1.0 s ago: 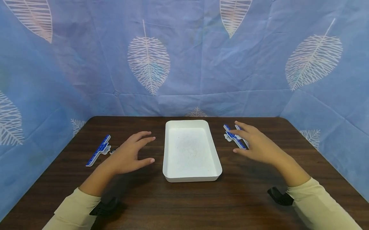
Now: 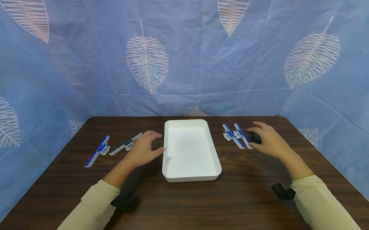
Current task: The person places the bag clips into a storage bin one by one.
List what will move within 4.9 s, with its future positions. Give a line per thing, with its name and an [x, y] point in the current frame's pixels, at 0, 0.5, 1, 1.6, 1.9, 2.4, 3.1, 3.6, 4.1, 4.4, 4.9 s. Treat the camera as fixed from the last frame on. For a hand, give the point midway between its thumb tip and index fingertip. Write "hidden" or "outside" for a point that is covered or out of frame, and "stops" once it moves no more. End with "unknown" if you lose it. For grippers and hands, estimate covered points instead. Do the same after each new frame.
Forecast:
small black bag clip: [255, 137] [255, 137] [255, 137] [255, 137] [257, 137] [256, 137] [256, 136] [249, 135] [240, 134] [234, 135] [225, 134]
right hand: [253, 138] [257, 140] [257, 139] [258, 138] [258, 138] [257, 139] [256, 138] [248, 136] [239, 136] [234, 136] [225, 136]

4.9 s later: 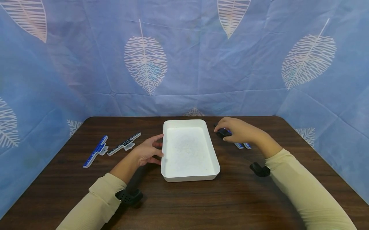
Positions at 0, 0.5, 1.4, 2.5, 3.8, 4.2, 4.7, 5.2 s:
small black bag clip: [224, 134] [212, 131] [197, 132] stops
right hand: [223, 136] [213, 134] [196, 135] [194, 135] [194, 132] [197, 132] [200, 133] [210, 131]

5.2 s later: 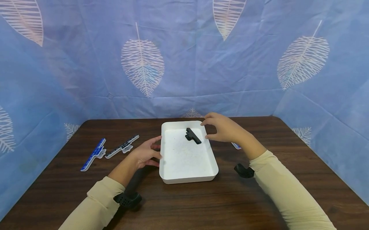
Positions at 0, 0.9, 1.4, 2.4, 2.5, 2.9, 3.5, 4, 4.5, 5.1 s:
blue and white bag clip: [235, 132] [235, 132] [235, 132] [237, 133] [237, 133] [239, 134] [242, 136] [243, 137] [242, 137] [238, 136]
right hand: [208, 132] [228, 134] [234, 135] [236, 134] [236, 134] [237, 136] [240, 139] [241, 139] [240, 139] [237, 138]

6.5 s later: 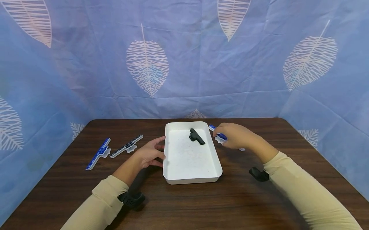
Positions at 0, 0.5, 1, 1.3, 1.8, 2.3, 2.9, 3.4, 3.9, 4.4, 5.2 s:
blue and white bag clip: [224, 137] [216, 135] [208, 135] [203, 134] [196, 133] [191, 136] [189, 140] stops
right hand: [222, 140] [214, 139] [208, 139] [203, 139] [195, 137] [187, 138] [186, 141] [185, 140] [187, 142] [190, 141] [201, 140]

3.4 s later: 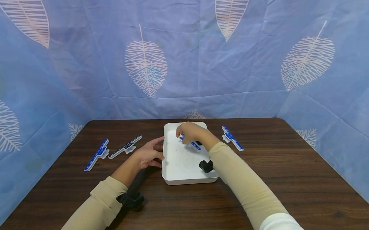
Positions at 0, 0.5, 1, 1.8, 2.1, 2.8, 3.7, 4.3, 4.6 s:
right hand: [184, 141] [185, 143] [189, 141] [200, 141] [206, 139] [221, 138] [230, 135] stops

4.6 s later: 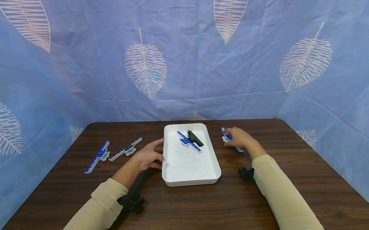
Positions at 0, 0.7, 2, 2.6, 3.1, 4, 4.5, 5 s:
blue and white bag clip: [231, 137] [231, 139] [230, 140] [227, 139] [223, 138] [211, 135] [203, 136] [193, 138]
right hand: [228, 138] [229, 140] [229, 143] [226, 142] [222, 140] [210, 140] [202, 141] [193, 143]

